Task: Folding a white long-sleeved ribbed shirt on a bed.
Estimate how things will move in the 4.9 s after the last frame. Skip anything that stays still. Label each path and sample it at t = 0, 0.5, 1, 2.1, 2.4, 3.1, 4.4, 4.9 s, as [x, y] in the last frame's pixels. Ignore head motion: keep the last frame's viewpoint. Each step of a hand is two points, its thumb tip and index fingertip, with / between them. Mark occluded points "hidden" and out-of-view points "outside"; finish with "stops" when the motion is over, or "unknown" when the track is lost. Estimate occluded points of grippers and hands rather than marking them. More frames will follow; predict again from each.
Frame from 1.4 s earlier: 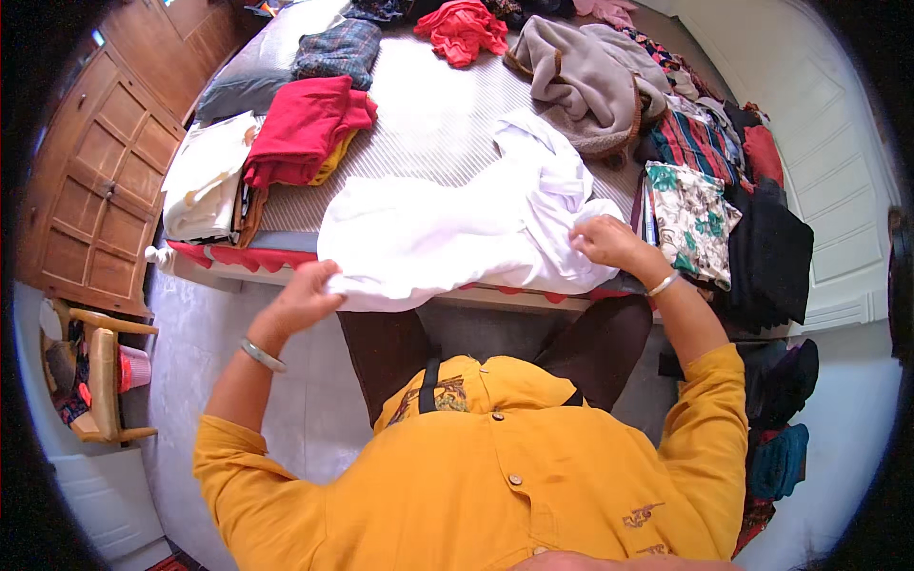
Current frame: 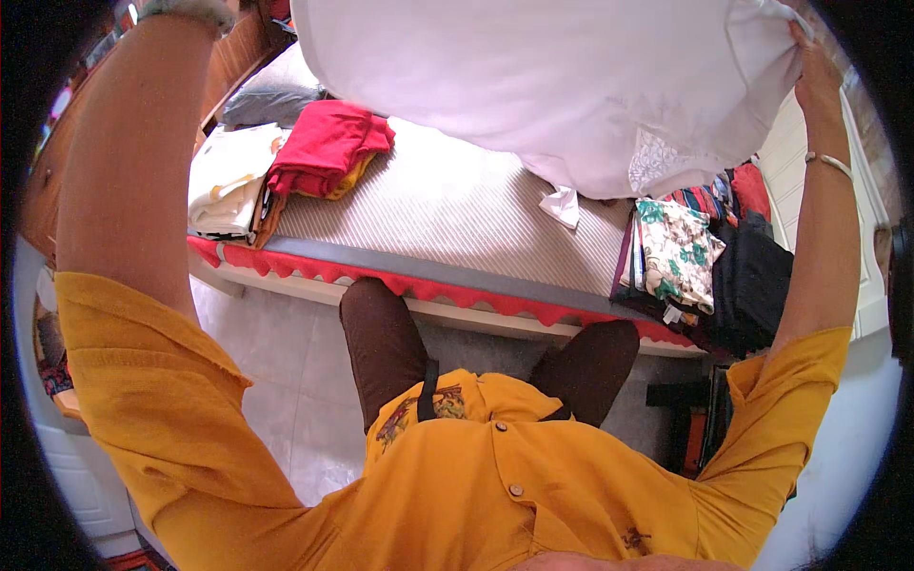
white long-sleeved ribbed shirt: [550, 79] [496, 121] [508, 102] [476, 244] [479, 246] [496, 259] [486, 279] [487, 284]
right hand: [784, 21]/[798, 31] [710, 41]/[714, 57] [762, 215]/[763, 207] [600, 225]/[596, 220] [589, 225]/[583, 219] [595, 264]/[572, 247] [620, 259]/[618, 250] [588, 267]/[599, 258]

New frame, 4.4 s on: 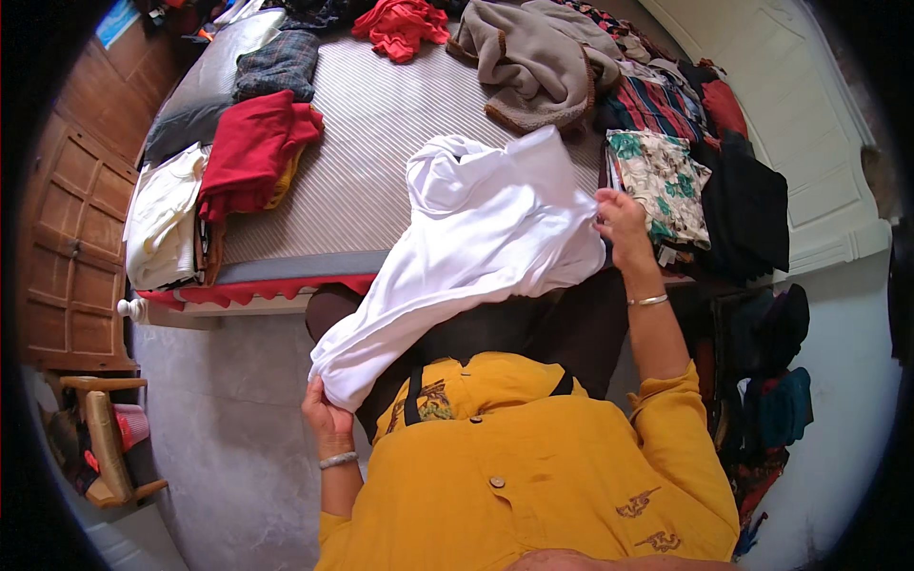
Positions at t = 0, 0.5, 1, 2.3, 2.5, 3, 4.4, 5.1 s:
white long-sleeved ribbed shirt: [457, 254] [459, 257] [462, 255] [450, 260] [450, 261] [452, 254] [420, 278] [412, 288]
left hand: [319, 374]/[324, 356] [320, 366]/[328, 348] [319, 365]/[326, 347] [323, 368]/[330, 347] [324, 365]/[330, 345] [322, 366]/[326, 346] [314, 400]/[308, 390] [305, 391]/[299, 382]
right hand: [601, 202]/[597, 191] [567, 215]/[577, 202] [579, 206]/[580, 204] [531, 192]/[533, 203] [524, 207]/[531, 218] [583, 181]/[584, 190] [448, 193]/[435, 190] [444, 191]/[438, 185]

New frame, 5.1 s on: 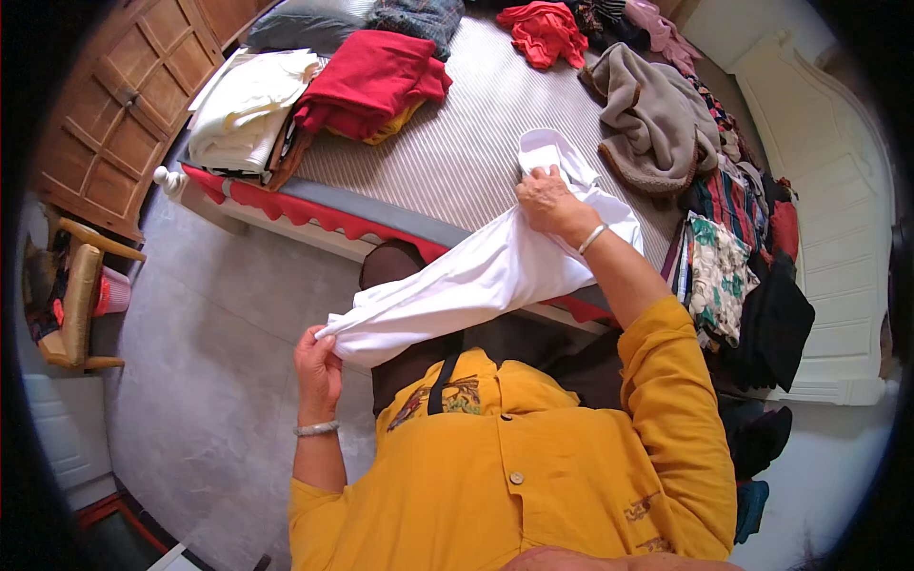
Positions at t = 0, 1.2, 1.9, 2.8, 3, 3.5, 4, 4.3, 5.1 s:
white long-sleeved ribbed shirt: [478, 278] [546, 242] [584, 42] [519, 184] [519, 184] [533, 189] [528, 189] [522, 185] [535, 186]
left hand: [329, 335]/[327, 323] [243, 120]/[251, 108] outside [398, 235]/[405, 205] [445, 240]/[453, 207] [447, 242]/[454, 204] [477, 254]/[483, 216] [477, 257]/[482, 218] unknown
right hand: [538, 203]/[533, 195] [731, 253]/[727, 249] [746, 157]/[740, 139] [628, 247]/[628, 221] [623, 260]/[621, 248] [615, 339]/[619, 329] [612, 242]/[611, 220] [610, 234]/[610, 221] [630, 271]/[620, 272]

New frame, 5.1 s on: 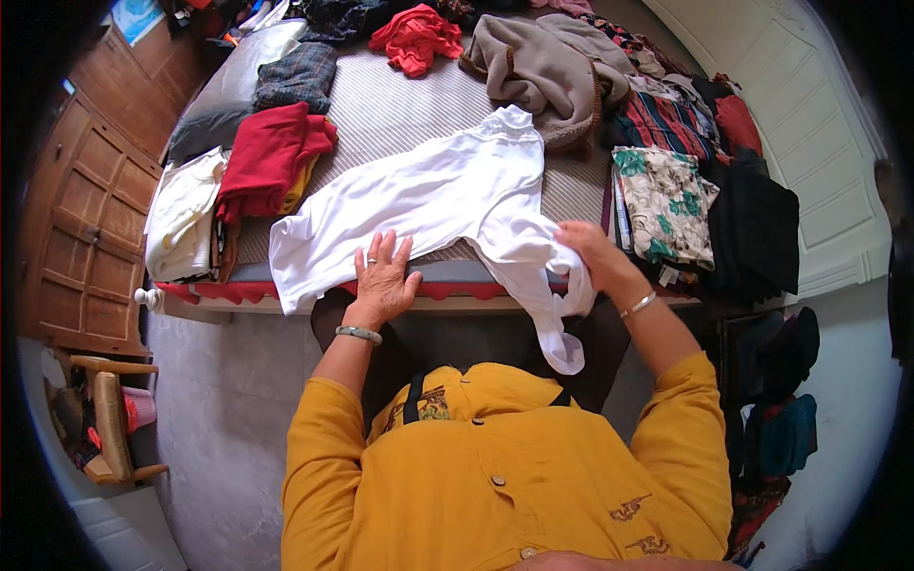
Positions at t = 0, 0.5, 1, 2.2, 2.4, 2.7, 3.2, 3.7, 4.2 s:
right hand: [556, 235]/[550, 240] [559, 302]/[543, 305] [532, 298]/[545, 272] [552, 276]/[545, 287] [552, 276]/[545, 282] [552, 273]/[541, 281] [563, 267]/[556, 278] [569, 266]/[565, 278] [564, 269]/[551, 271]

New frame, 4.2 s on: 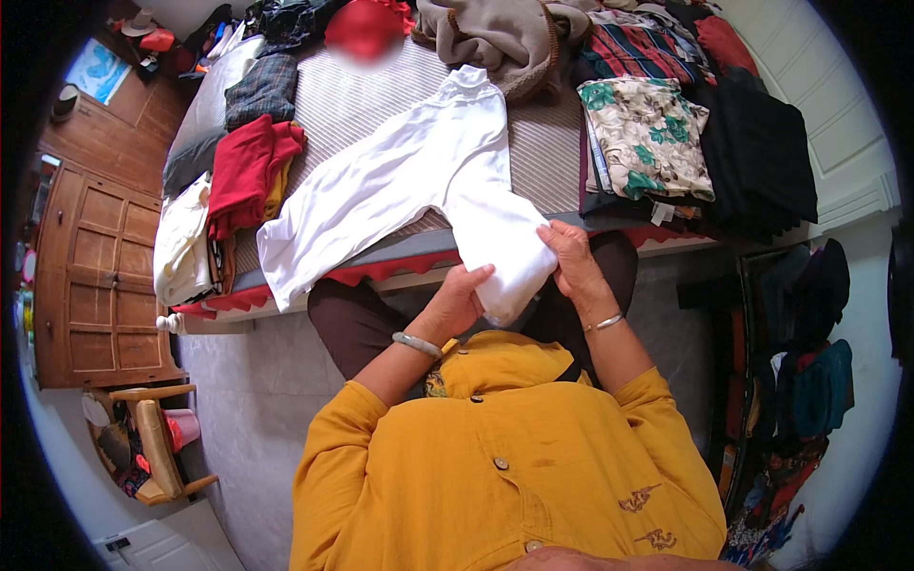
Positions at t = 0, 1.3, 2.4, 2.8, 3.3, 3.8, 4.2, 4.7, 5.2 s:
white long-sleeved ribbed shirt: [404, 167] [397, 173] [397, 175] [371, 182] [390, 180] [394, 180] [396, 179] [400, 172] [407, 166]
left hand: [493, 264]/[507, 256] [484, 259]/[516, 253] [503, 285]/[518, 279] [434, 205]/[441, 192] [437, 191]/[442, 199] [449, 217]/[452, 231] [462, 216]/[463, 229] [449, 225]/[450, 234] [469, 196]/[467, 176]
right hand: [543, 224]/[532, 228] [555, 313]/[533, 311] [581, 270]/[554, 277] [504, 101]/[488, 90] [490, 122]/[495, 125] [520, 180]/[525, 181] [500, 201]/[507, 195] [546, 189]/[544, 191] [508, 184]/[510, 182]

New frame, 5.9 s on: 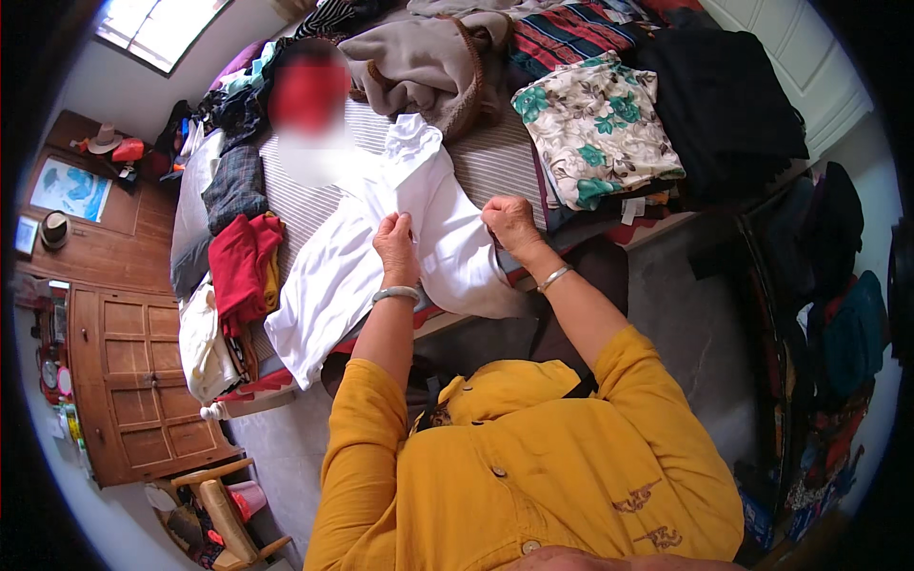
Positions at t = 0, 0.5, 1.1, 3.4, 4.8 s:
white long-sleeved ribbed shirt: [374, 228] [379, 238] [377, 243] [354, 255] [368, 238]
left hand: [410, 211]/[410, 211] [447, 279]/[451, 279] [473, 306]/[478, 314] [408, 237]/[422, 239] [418, 263]/[418, 245]
right hand: [487, 212]/[485, 217] [505, 239]/[504, 246] [514, 271]/[517, 271] [362, 86]/[354, 95] [488, 197]/[481, 190]

